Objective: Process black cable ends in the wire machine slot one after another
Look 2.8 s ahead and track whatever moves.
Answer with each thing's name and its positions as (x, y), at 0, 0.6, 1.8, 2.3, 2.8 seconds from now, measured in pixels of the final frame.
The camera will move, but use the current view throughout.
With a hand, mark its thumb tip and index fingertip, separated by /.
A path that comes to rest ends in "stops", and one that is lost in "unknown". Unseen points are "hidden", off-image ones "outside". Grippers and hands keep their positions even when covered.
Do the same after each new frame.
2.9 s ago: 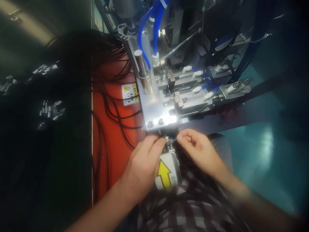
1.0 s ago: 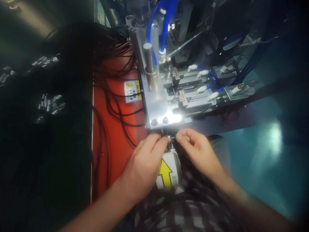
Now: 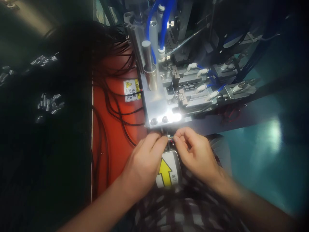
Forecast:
right hand: (176, 138)/(176, 142) (176, 142)/(175, 145) (170, 135)/(172, 140) stops

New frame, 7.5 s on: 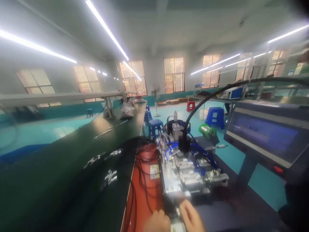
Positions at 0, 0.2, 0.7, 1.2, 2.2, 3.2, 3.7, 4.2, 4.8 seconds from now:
left hand: (177, 223)/(175, 212) (161, 211)/(162, 216) (158, 211)/(159, 216) (159, 215)/(165, 216) (160, 211)/(169, 214) (159, 212)/(168, 214) (160, 212)/(168, 213) (159, 212)/(168, 213) (162, 214)/(168, 214)
right hand: (178, 203)/(180, 215) (181, 206)/(186, 219) (183, 205)/(187, 216) (184, 205)/(188, 219) (183, 205)/(188, 218) (184, 205)/(188, 216) (184, 206)/(188, 216) (184, 207)/(188, 216) (181, 205)/(188, 215)

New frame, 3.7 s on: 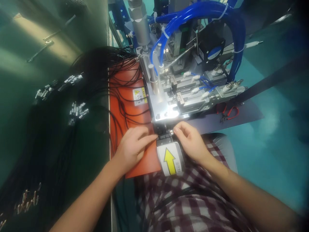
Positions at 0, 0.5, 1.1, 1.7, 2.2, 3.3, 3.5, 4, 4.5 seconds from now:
black cable with stripped end: (159, 136) (159, 135) (158, 136) (158, 136) (159, 136) (172, 132) (173, 132) (172, 133) (170, 133)
left hand: (145, 139)/(156, 137) (144, 139)/(156, 137) (148, 140)/(156, 138) (149, 140)/(156, 137) (148, 140)/(155, 137) (164, 140)/(171, 134) (167, 139)/(172, 134) (168, 138)/(171, 135) (162, 138)/(170, 136)

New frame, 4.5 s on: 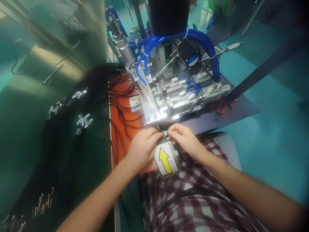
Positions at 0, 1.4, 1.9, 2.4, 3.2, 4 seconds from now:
black cable with stripped end: (163, 134) (164, 133) (146, 141) (142, 141) (142, 141) (140, 142)
left hand: (155, 139)/(163, 137) (155, 140)/(164, 135) (136, 142)/(139, 140) (132, 144)/(137, 143) (129, 146)/(137, 142) (124, 151)/(133, 145)
right hand: (167, 131)/(171, 136) (171, 127)/(171, 135) (167, 130)/(172, 136) (166, 130)/(171, 136) (175, 137)/(166, 134) (175, 136)/(167, 132)

